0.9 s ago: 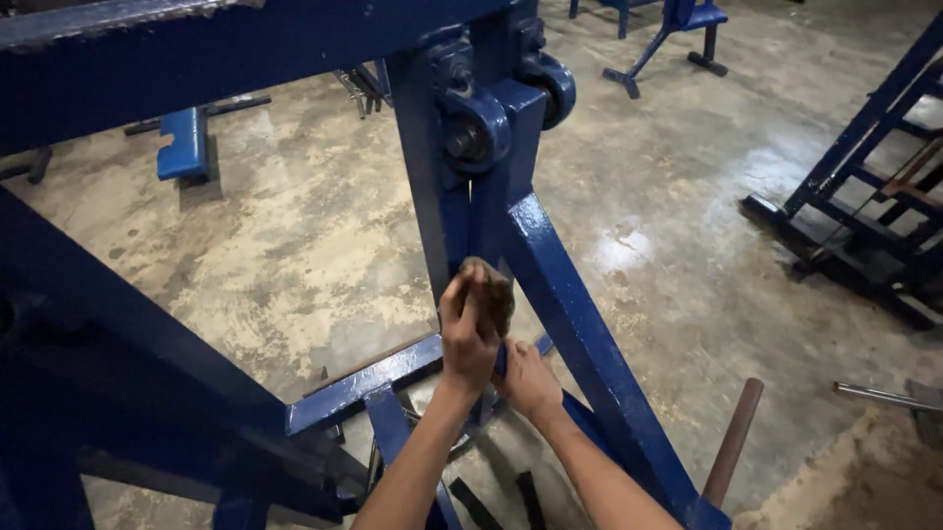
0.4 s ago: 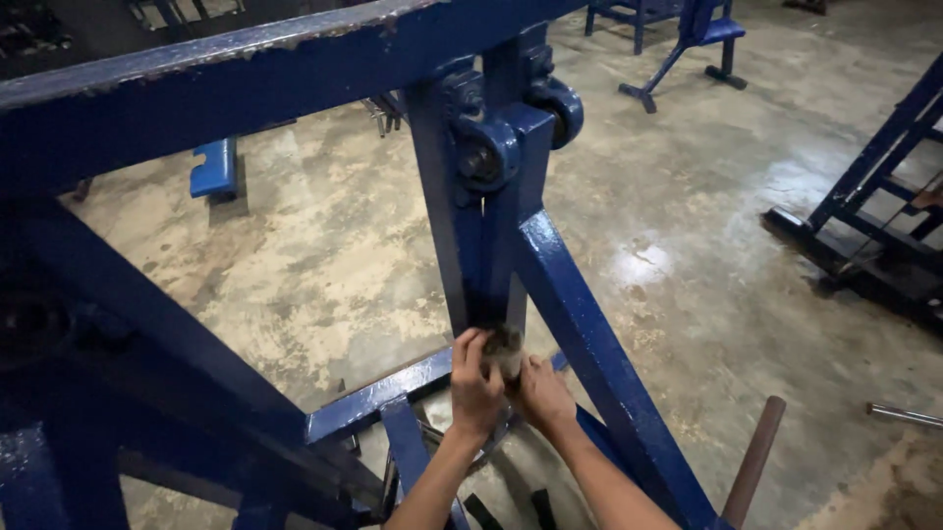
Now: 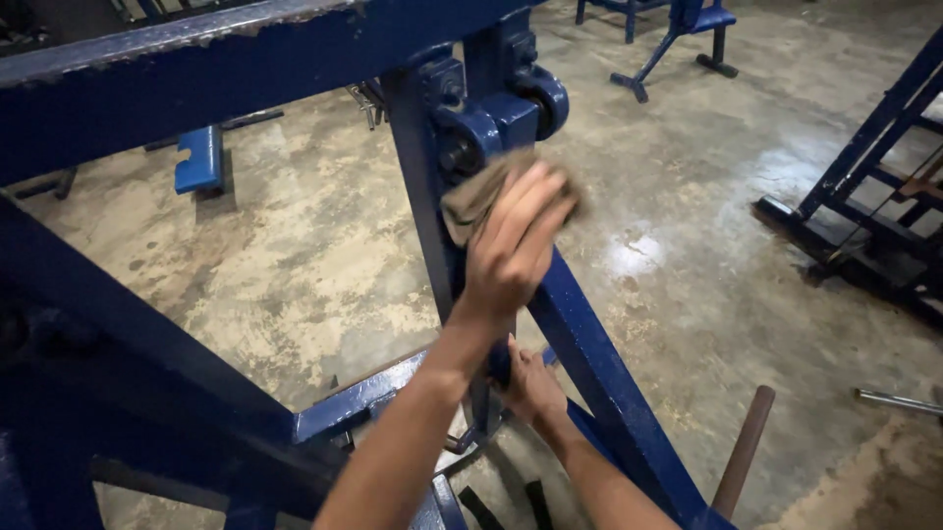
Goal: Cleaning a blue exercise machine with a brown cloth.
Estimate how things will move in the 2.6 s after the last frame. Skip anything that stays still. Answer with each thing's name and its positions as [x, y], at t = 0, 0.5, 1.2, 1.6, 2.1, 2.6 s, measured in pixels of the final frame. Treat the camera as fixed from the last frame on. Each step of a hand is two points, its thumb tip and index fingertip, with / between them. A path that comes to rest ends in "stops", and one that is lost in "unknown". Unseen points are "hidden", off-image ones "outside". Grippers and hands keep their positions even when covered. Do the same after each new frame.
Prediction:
brown cloth: [501, 194] [522, 213] [494, 359] [477, 388] [471, 451] [466, 430]
blue triangular lever arm of exercise machine: [588, 336] [603, 345] [578, 298] [578, 298] [575, 293] [624, 291]
left hand: [546, 214]/[568, 194] [573, 240]/[585, 215] [473, 364]/[471, 345] [477, 386]/[467, 381] [447, 409]/[441, 408] [459, 409]/[455, 400]
right hand: [492, 384]/[513, 334] [512, 365]/[512, 344] [507, 378]/[491, 354] [483, 409]/[487, 375] [441, 460]/[429, 431] [486, 488]/[500, 475]

